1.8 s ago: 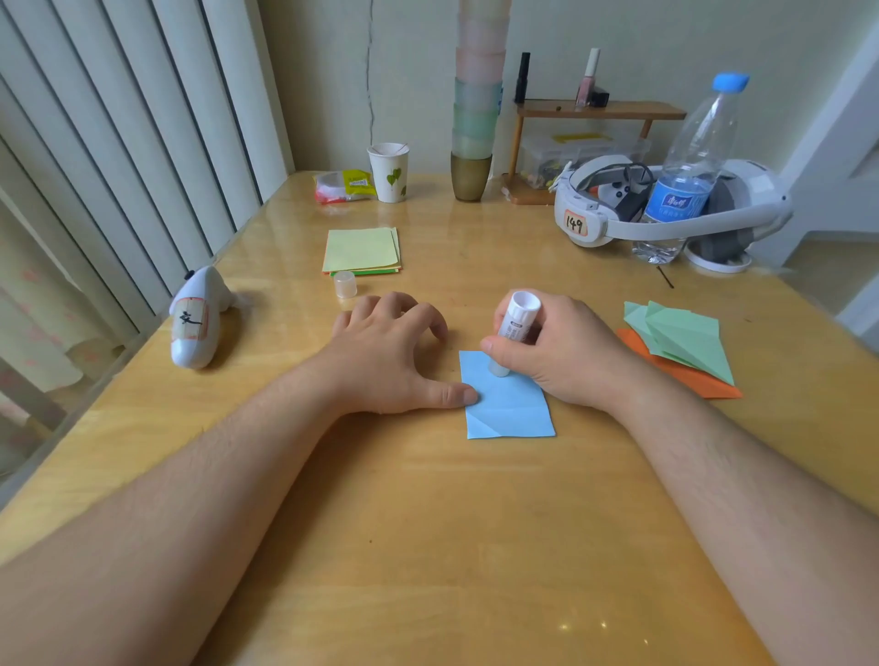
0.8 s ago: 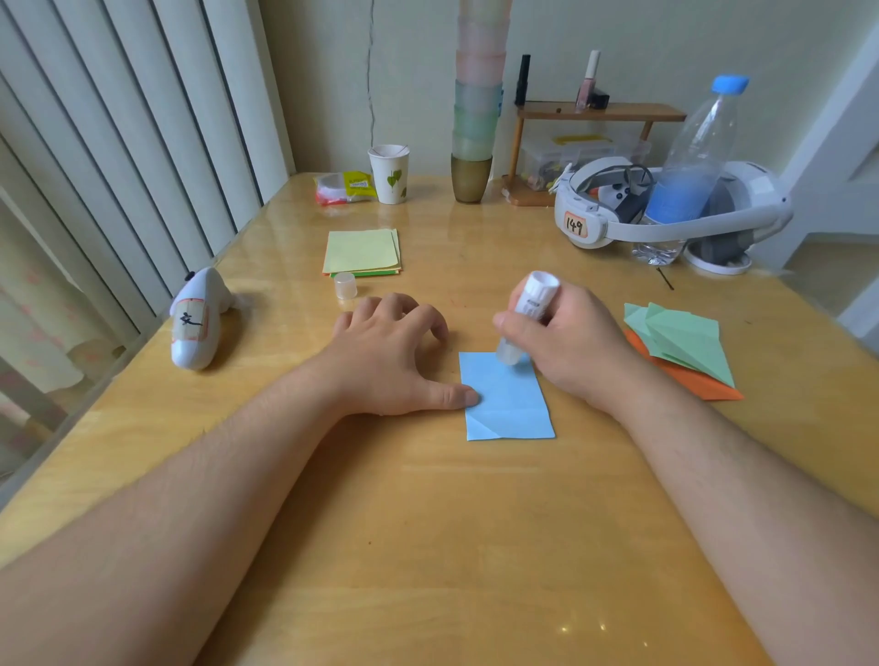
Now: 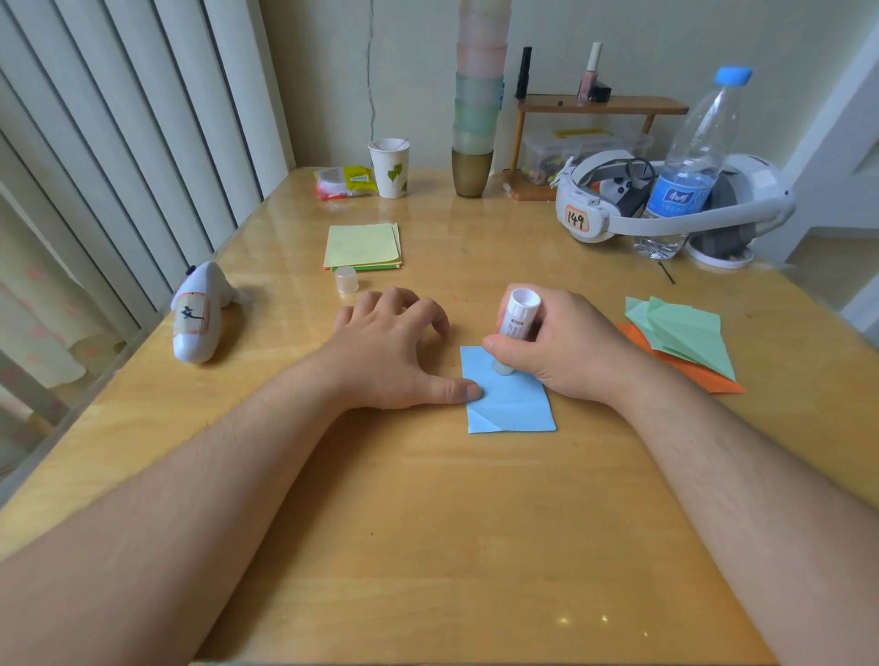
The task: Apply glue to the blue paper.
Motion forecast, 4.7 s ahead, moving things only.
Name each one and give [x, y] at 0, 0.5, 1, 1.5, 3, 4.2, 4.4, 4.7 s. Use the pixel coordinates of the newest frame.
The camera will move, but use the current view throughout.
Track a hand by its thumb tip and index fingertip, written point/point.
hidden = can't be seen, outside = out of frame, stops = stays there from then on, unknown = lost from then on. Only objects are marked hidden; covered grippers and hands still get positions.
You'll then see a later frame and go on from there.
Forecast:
white glue stick: [515, 327] [541, 325] [527, 306] [486, 332] [507, 322] [539, 335] [545, 332] [537, 320]
right hand: [484, 341]/[512, 336] [512, 335]/[536, 335] [495, 308]/[518, 317] [456, 343]/[480, 342] [474, 329]/[496, 329] [511, 350]/[537, 345] [515, 342]/[540, 342] [503, 324]/[527, 329]

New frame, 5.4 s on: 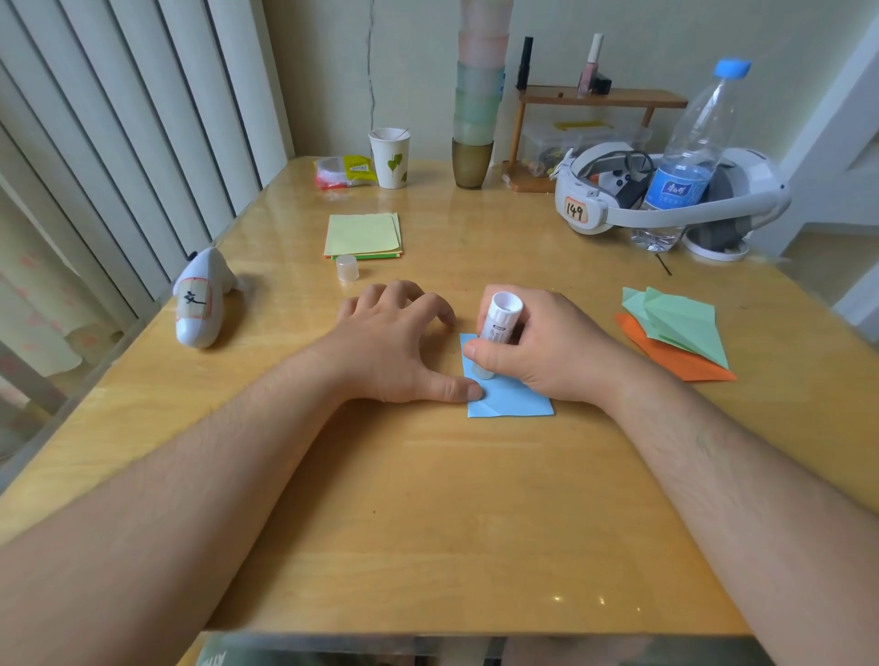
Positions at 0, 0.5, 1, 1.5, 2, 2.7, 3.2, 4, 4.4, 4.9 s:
white glue stick: [496, 331] [538, 329] [573, 302] [510, 319] [491, 331] [545, 334] [551, 312] [488, 339] [521, 342] [549, 339]
left hand: [482, 391]/[456, 324] [482, 389]/[455, 323] [483, 390]/[456, 324] [479, 393]/[456, 322] [480, 397]/[468, 326] [481, 394]/[467, 329] [480, 394]/[471, 327] stops
right hand: [465, 348]/[495, 341] [508, 344]/[532, 339] [539, 296]/[556, 300] [476, 320]/[503, 327] [460, 342]/[487, 341] [515, 341]/[540, 343] [516, 311]/[539, 322] [459, 353]/[487, 348] [493, 357]/[515, 353] [521, 348]/[542, 348]

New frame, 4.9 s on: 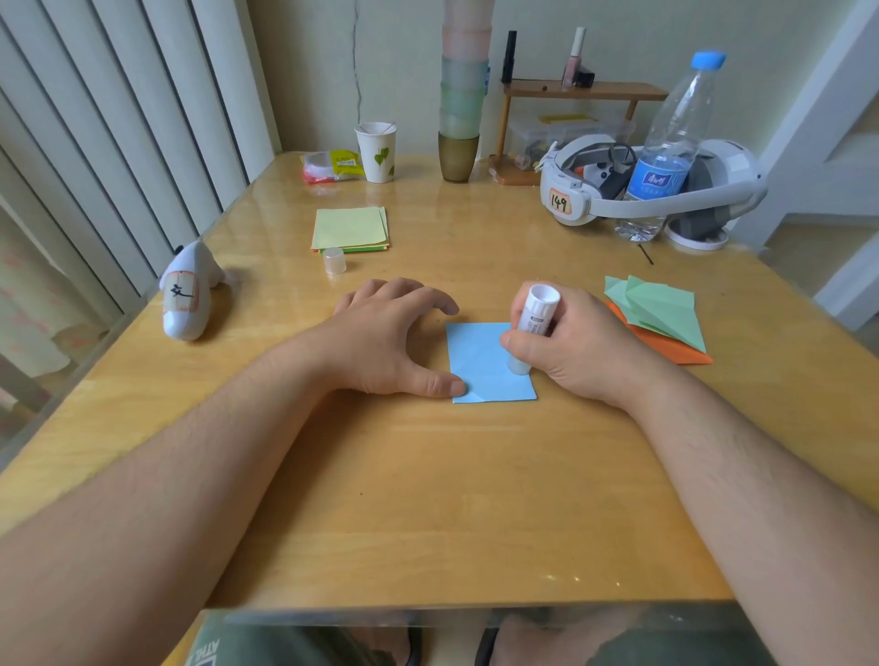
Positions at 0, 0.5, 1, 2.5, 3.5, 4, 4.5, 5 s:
white glue stick: [532, 325] [510, 316] [479, 334] [503, 326] [527, 337] [547, 316] [487, 340] [490, 343]
left hand: [464, 388]/[457, 312] [462, 391]/[460, 314] [462, 394]/[461, 308] [444, 357]/[452, 295] [461, 364]/[453, 299] stops
right hand: [505, 335]/[525, 334] [477, 321]/[500, 326] [451, 347]/[473, 342] [477, 335]/[496, 337] [499, 351]/[516, 348] [515, 318]/[533, 322] [455, 354]/[476, 349] [460, 361]/[487, 354]

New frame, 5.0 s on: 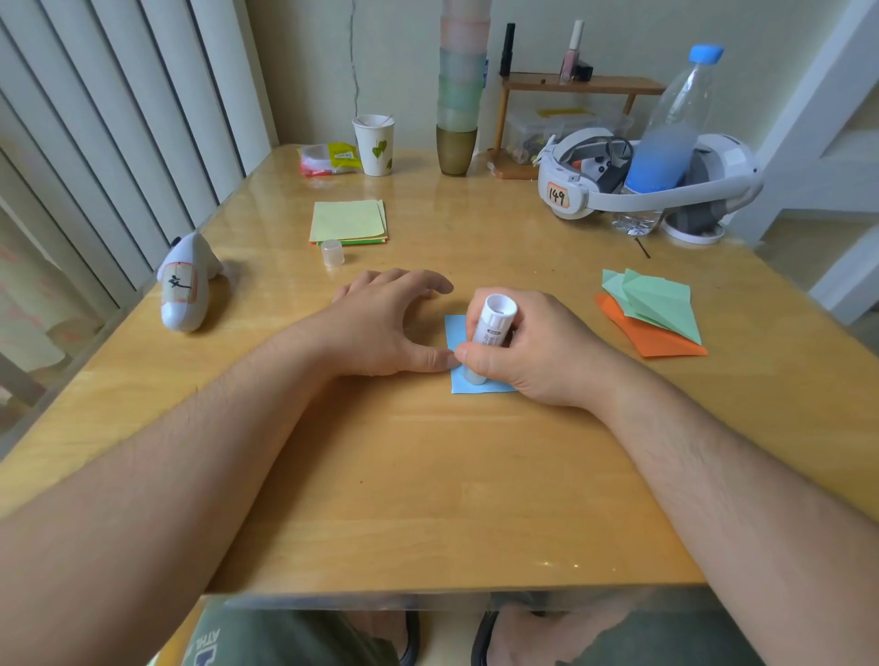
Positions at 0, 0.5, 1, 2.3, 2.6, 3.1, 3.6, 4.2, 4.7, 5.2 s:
white glue stick: [489, 334] [527, 330] [539, 310] [516, 342] [532, 338] [580, 301] [527, 288] [517, 293] [526, 275] [517, 279]
right hand: [459, 351]/[486, 345] [499, 346]/[519, 338] [509, 315]/[529, 318] [490, 363]/[509, 353] [513, 363]/[524, 351] [552, 314]/[560, 312] [499, 304]/[513, 301] [495, 307]/[507, 304] [499, 277]/[514, 282] [492, 287]/[510, 288]

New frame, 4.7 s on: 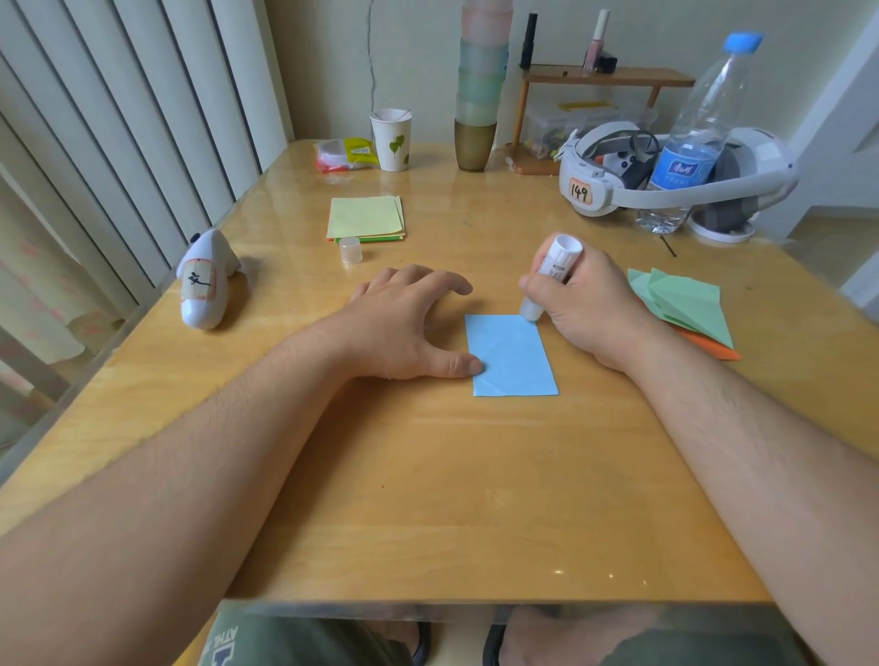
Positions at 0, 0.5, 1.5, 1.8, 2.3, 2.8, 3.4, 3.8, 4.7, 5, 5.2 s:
white glue stick: [551, 275] [540, 279] [562, 331] [564, 329] [496, 289] [482, 299] [484, 270] [483, 282] [497, 342] [513, 334] [517, 327]
left hand: [481, 363]/[472, 289] [485, 366]/[473, 291] [483, 365]/[473, 292] [479, 374]/[473, 289] [479, 372]/[458, 289] [479, 365]/[456, 280] [480, 364]/[456, 283] [444, 336]/[449, 284] [463, 346]/[463, 287] stops
right hand: [522, 276]/[538, 281] [515, 286]/[533, 288] [533, 349]/[549, 343] [532, 346]/[548, 344] [466, 300]/[487, 298] [455, 310]/[473, 304] [454, 274]/[481, 275] [453, 288]/[480, 289] [464, 359]/[491, 354] [476, 338]/[502, 343] [488, 330]/[513, 335]

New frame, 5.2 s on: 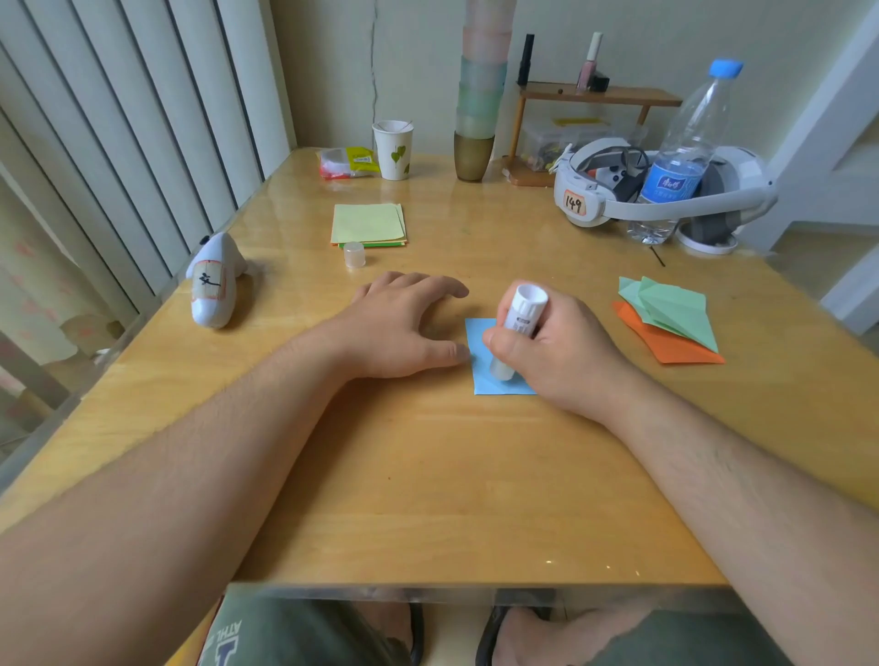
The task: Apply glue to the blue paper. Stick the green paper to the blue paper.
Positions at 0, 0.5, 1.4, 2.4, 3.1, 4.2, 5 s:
white glue stick: [516, 328] [498, 342] [547, 272] [389, 231] [351, 256] stops
folded green paper: [676, 309] [676, 309] [676, 309] [676, 309] [676, 309] [666, 292] [661, 258]
left hand: [465, 347]/[465, 293] [436, 313]/[460, 287] [454, 300]/[464, 290] [398, 233]/[398, 231] [363, 274]/[351, 256] [495, 321]/[509, 292] [495, 291]/[501, 284]
right hand: [489, 331]/[512, 336] [464, 352]/[490, 351] [547, 251]/[545, 259] [523, 301]/[508, 283] [572, 312]/[525, 292] [675, 319]/[660, 310] [664, 237]/[657, 214]

